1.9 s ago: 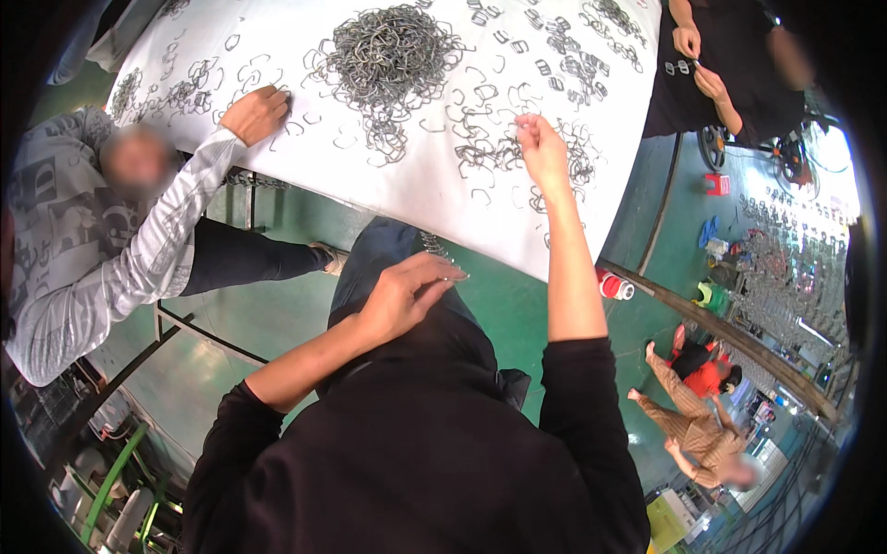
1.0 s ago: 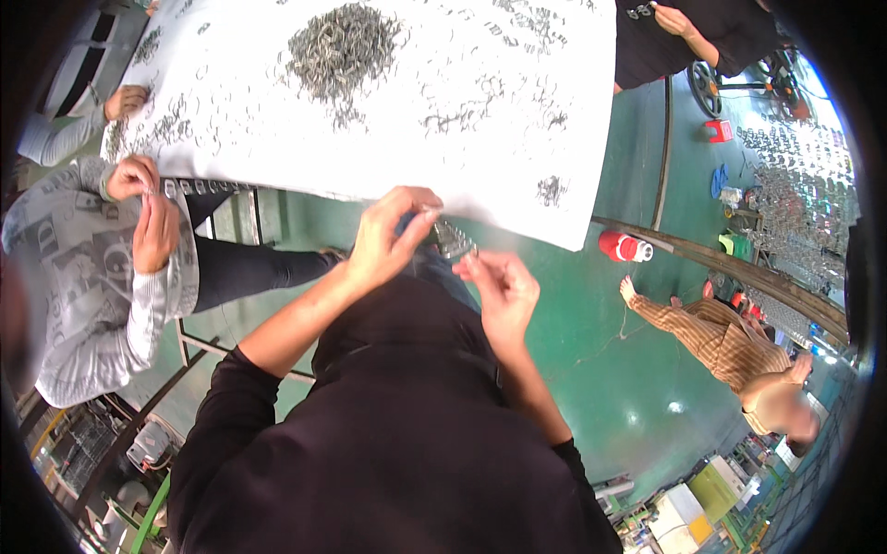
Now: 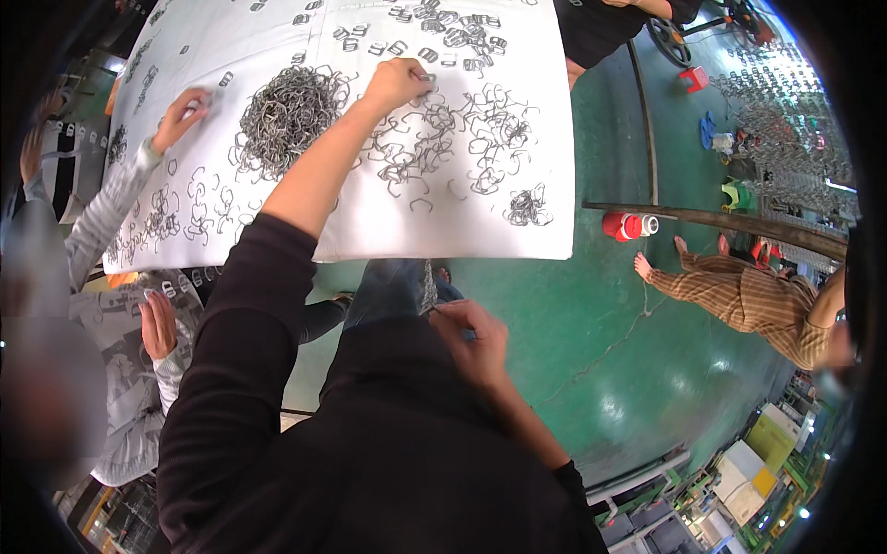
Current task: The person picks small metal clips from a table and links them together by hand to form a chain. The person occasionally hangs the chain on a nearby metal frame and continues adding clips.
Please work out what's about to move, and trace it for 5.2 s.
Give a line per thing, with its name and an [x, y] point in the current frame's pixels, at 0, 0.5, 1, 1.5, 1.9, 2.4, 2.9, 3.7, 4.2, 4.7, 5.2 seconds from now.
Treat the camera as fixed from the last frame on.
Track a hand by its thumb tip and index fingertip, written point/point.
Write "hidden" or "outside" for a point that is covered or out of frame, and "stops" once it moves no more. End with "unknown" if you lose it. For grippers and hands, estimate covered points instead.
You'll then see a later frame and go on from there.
long chain of metal clips: [430, 289] [417, 314] [410, 278] [398, 271] [390, 274] [405, 287] [427, 277] [431, 276] [424, 282] [403, 275] [394, 269]
flat metal buckle clip: [425, 78] [421, 284] [421, 290] hidden hidden hidden hidden hidden hidden hidden hidden
flat metal buckle clip: hidden hidden hidden hidden hidden hidden hidden [421, 64] [421, 284] [413, 293] hidden
curved wire hook: hidden hidden hidden hidden [423, 137] [432, 298] [444, 296] hidden hidden hidden hidden
left hand: [428, 90]/[419, 75] [418, 288]/[423, 276] [412, 299]/[416, 287] [412, 302]/[416, 290] [411, 304]/[411, 296] [417, 306]/[414, 297] [430, 307]/[429, 297] [431, 75]/[422, 64] [412, 281]/[416, 270] [407, 300]/[409, 288] [407, 301]/[409, 291]
right hand: [438, 316]/[443, 312] [424, 307]/[430, 305] [422, 305]/[428, 298] [417, 112]/[420, 110] [426, 146]/[430, 141] [442, 302]/[454, 297] [449, 304]/[465, 312] [441, 301]/[458, 312] [427, 297]/[441, 303] [432, 293]/[440, 284] [410, 143]/[397, 128]

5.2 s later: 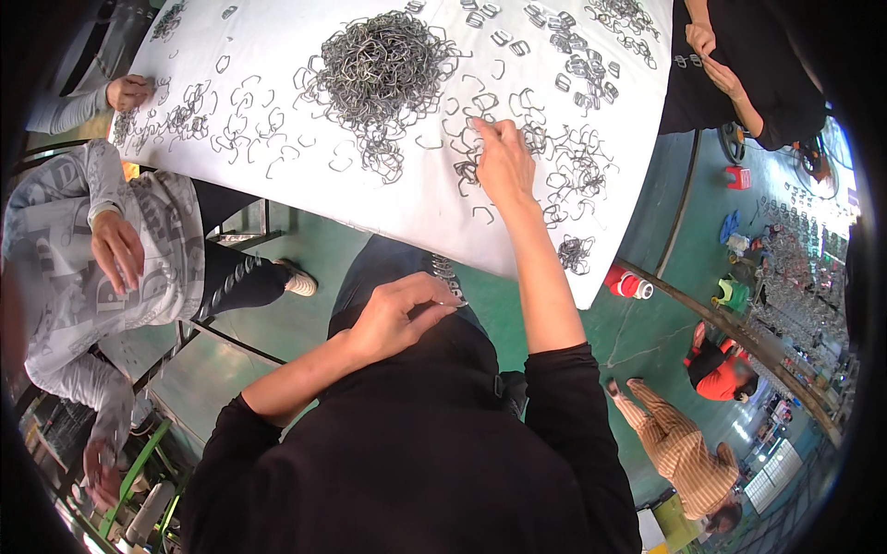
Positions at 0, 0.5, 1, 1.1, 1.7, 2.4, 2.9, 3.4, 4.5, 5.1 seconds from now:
long chain of metal clips: [445, 273] [450, 270] [454, 276] [453, 277] [452, 283] [476, 299] [482, 295] [483, 291] [480, 294] [489, 299]
left hand: [447, 309]/[453, 301] [451, 307]/[457, 299] [452, 312]/[458, 304] [450, 314]/[457, 306] [451, 321]/[458, 313] [464, 330]/[472, 324] [472, 331]/[480, 325] [475, 324]/[483, 318] [469, 325]/[477, 319] [478, 325]/[488, 319]
right hand: [492, 145]/[485, 125] [536, 162]/[532, 144] [510, 171]/[494, 150] [532, 174]/[518, 152] [551, 198]/[552, 181] [522, 195]/[545, 178] [541, 202]/[548, 186] [578, 203]/[582, 184] [593, 171]/[585, 163] [584, 184]/[580, 185]

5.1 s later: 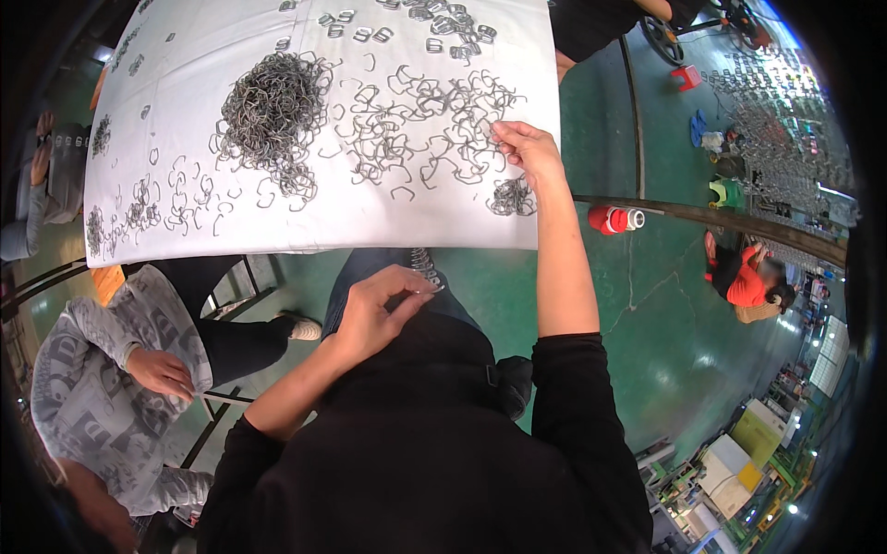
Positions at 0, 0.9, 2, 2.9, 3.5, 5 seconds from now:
long chain of metal clips: [424, 267] [463, 310] outside outside outside hidden
curved wire hook: [493, 130] [513, 312] hidden hidden hidden hidden
left hand: [423, 297]/[429, 286] [482, 316]/[488, 307] [492, 382]/[500, 386] [488, 451]/[490, 454] [489, 460]/[491, 463] outside/[589, 537]
right hand: [492, 126]/[492, 130] [511, 320]/[508, 318] outside outside outside [452, 344]/[462, 337]

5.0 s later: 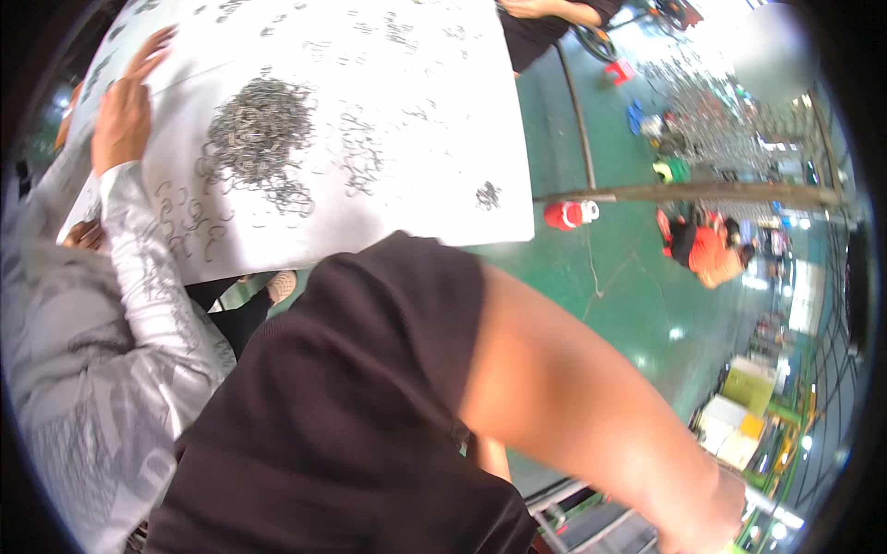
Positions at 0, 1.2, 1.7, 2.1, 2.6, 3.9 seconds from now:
tangled heap of wire hooks: [259, 129] [261, 109] [255, 109] [261, 128] [238, 126] [237, 133]
left hand: [645, 485]/[659, 461] [242, 112]/[237, 95] [230, 110]/[234, 94] [276, 136]/[273, 109] [272, 156]/[275, 132] [337, 241]/[341, 215]
right hand: [461, 345]/[467, 337] [346, 148]/[335, 139] [384, 149]/[377, 142] [388, 148]/[381, 143] [393, 145]/[386, 142] [348, 143]/[341, 138]

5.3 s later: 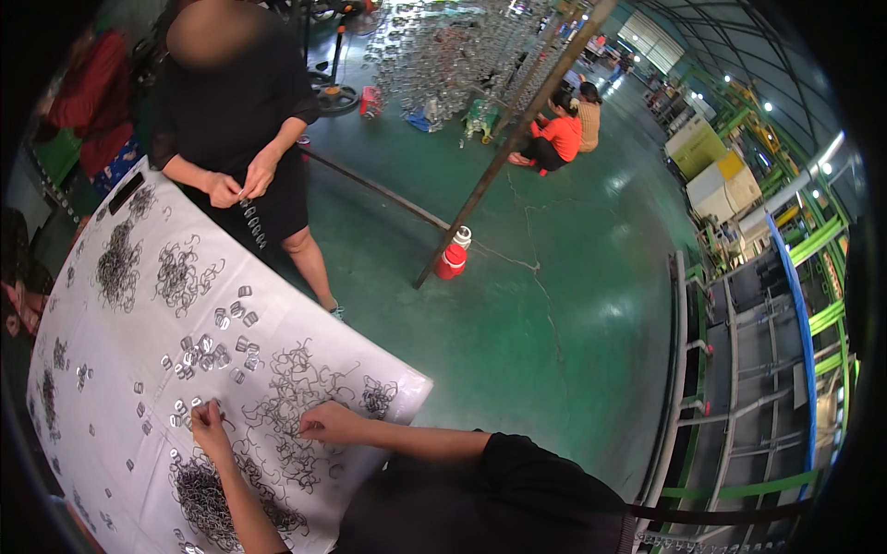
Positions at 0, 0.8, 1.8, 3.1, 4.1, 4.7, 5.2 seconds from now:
short chain of metal clips: hidden hidden [257, 419] [257, 509] [262, 525] [266, 512] [255, 467]
left hand: [212, 403]/[212, 407] [286, 448]/[272, 442] [203, 396]/[194, 391] [265, 518]/[257, 517] [262, 529]/[254, 529] [269, 513]/[260, 513] [258, 469]/[246, 466]
right hand: [306, 437]/[304, 431] [299, 436]/[299, 431] [267, 414]/[265, 409] [271, 467]/[254, 463] [257, 462]/[253, 460] [252, 462]/[253, 461] [245, 451]/[247, 442]

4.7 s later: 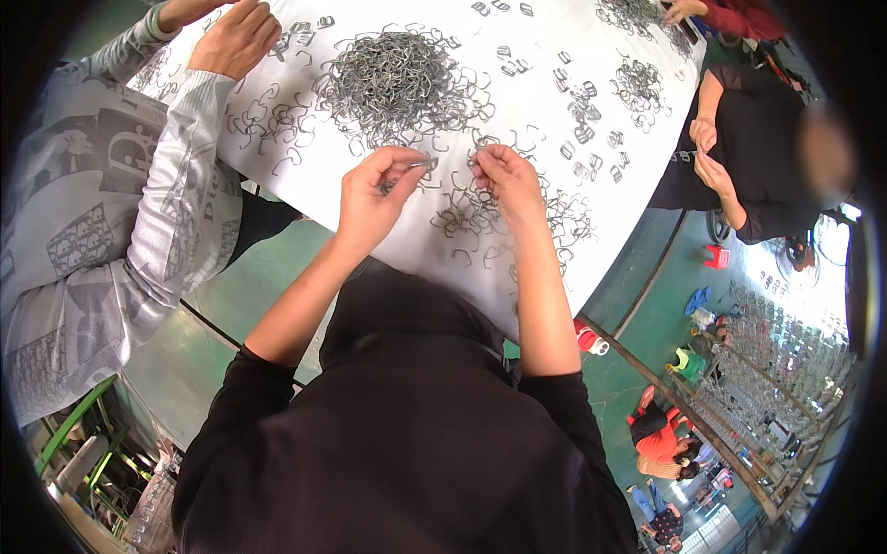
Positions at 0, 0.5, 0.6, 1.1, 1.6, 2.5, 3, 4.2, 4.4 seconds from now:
short chain of metal clips: [423, 170] [505, 176] [523, 180] [544, 175] [477, 188] [456, 152] [500, 166] [548, 159] [536, 166]
flat metal buckle clip: hidden hidden hidden [506, 55] [477, 176] [456, 149] hidden hidden hidden
curved wire hook: [474, 157] [517, 174] hidden hidden hidden hidden hidden hidden hidden
curved wire hook: hidden hidden hidden hidden hidden [488, 118] [516, 164] hidden hidden
left hand: [420, 173]/[421, 161] [495, 176]/[501, 161] [503, 156]/[512, 141] [507, 69]/[504, 60] [463, 183]/[493, 162] [449, 158]/[462, 144] [493, 165]/[497, 152] [521, 63]/[518, 54] [513, 68]/[505, 63]
right hand: [477, 155]/[475, 154] [535, 172]/[546, 177] [548, 177]/[562, 186] [562, 190]/[576, 199] [489, 197]/[496, 201] [493, 118]/[499, 119] [533, 167]/[545, 173] [561, 176]/[578, 188] [541, 179]/[558, 191]

